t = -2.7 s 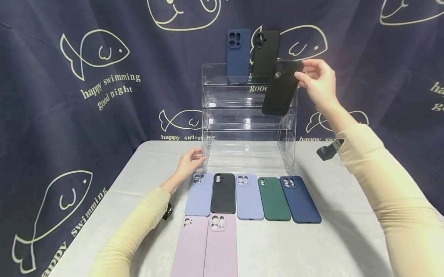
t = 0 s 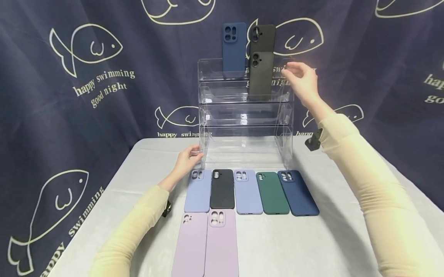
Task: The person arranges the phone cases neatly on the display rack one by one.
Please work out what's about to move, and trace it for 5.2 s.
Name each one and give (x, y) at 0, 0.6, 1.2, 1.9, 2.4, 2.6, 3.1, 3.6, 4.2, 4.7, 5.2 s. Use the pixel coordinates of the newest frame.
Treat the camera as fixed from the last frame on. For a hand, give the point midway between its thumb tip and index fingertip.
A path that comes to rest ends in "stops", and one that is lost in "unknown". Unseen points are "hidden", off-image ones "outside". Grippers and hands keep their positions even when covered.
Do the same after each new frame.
right hand: (290, 67) (289, 81) (275, 104) (257, 141) (243, 164) (238, 173) (231, 191) (229, 208) (229, 212) (232, 222) (235, 229)

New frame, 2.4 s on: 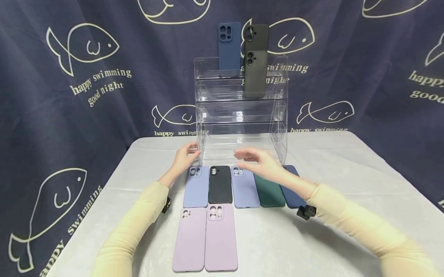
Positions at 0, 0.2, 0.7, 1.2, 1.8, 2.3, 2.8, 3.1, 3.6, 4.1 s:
lilac phone case with large camera cutouts: (221, 237) (221, 237) (221, 237) (221, 237) (222, 237) (223, 242) (223, 243) (223, 244) (226, 228) (228, 212)
right hand: (240, 159) (236, 168) (229, 185) (227, 202) (227, 206) (231, 216) (233, 222) (237, 222) (237, 204) (237, 187)

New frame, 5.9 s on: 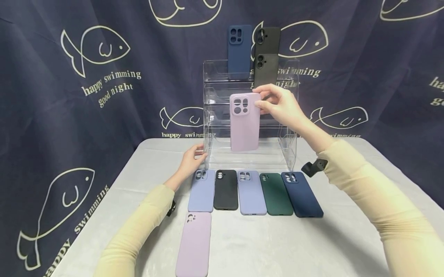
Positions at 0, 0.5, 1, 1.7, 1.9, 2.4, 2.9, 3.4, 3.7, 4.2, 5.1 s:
lilac phone case with large camera cutouts: (245, 122) (245, 99) (244, 77) (243, 69) (241, 71) (237, 79) stops
right hand: (259, 98) (262, 74) (262, 52) (258, 47) (256, 49) (253, 59) (259, 67) (270, 78) (279, 88) (294, 105) (306, 139)

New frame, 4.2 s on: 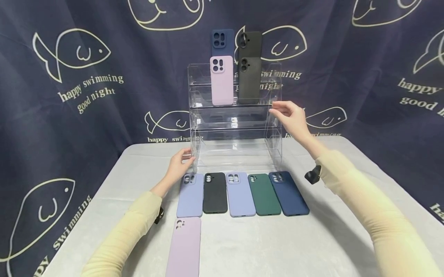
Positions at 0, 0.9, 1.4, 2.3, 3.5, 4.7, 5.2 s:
left hand: (197, 153) (197, 153) (196, 153) (196, 153) (188, 181) (184, 223) (181, 228)
right hand: (277, 107) (289, 139) (284, 148) stops

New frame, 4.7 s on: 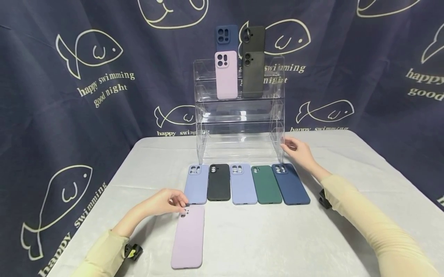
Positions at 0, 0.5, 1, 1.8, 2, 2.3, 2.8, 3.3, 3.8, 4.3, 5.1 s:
lilac phone case with small camera cutouts: (189, 235) (189, 237) (193, 229) (207, 208) (211, 203) (215, 196) (225, 171) (234, 150) (237, 126) (240, 104) (246, 91)
left hand: (189, 209) (186, 214) (192, 204) (209, 182) (213, 177) (216, 172) (222, 148) (228, 129) (230, 107) (232, 85) (241, 76)

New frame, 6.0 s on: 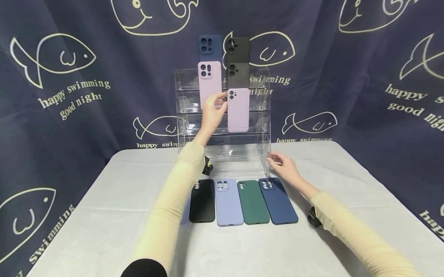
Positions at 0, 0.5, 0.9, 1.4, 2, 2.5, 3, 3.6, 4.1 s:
light blue phone case: (186, 209) (186, 209) (186, 209) (186, 209) (186, 209) (186, 209) (186, 209) (186, 209) (167, 212)
left hand: (230, 97) (226, 105) (218, 112) (207, 124) (192, 142) (178, 155) (175, 169) (178, 181) (178, 186)

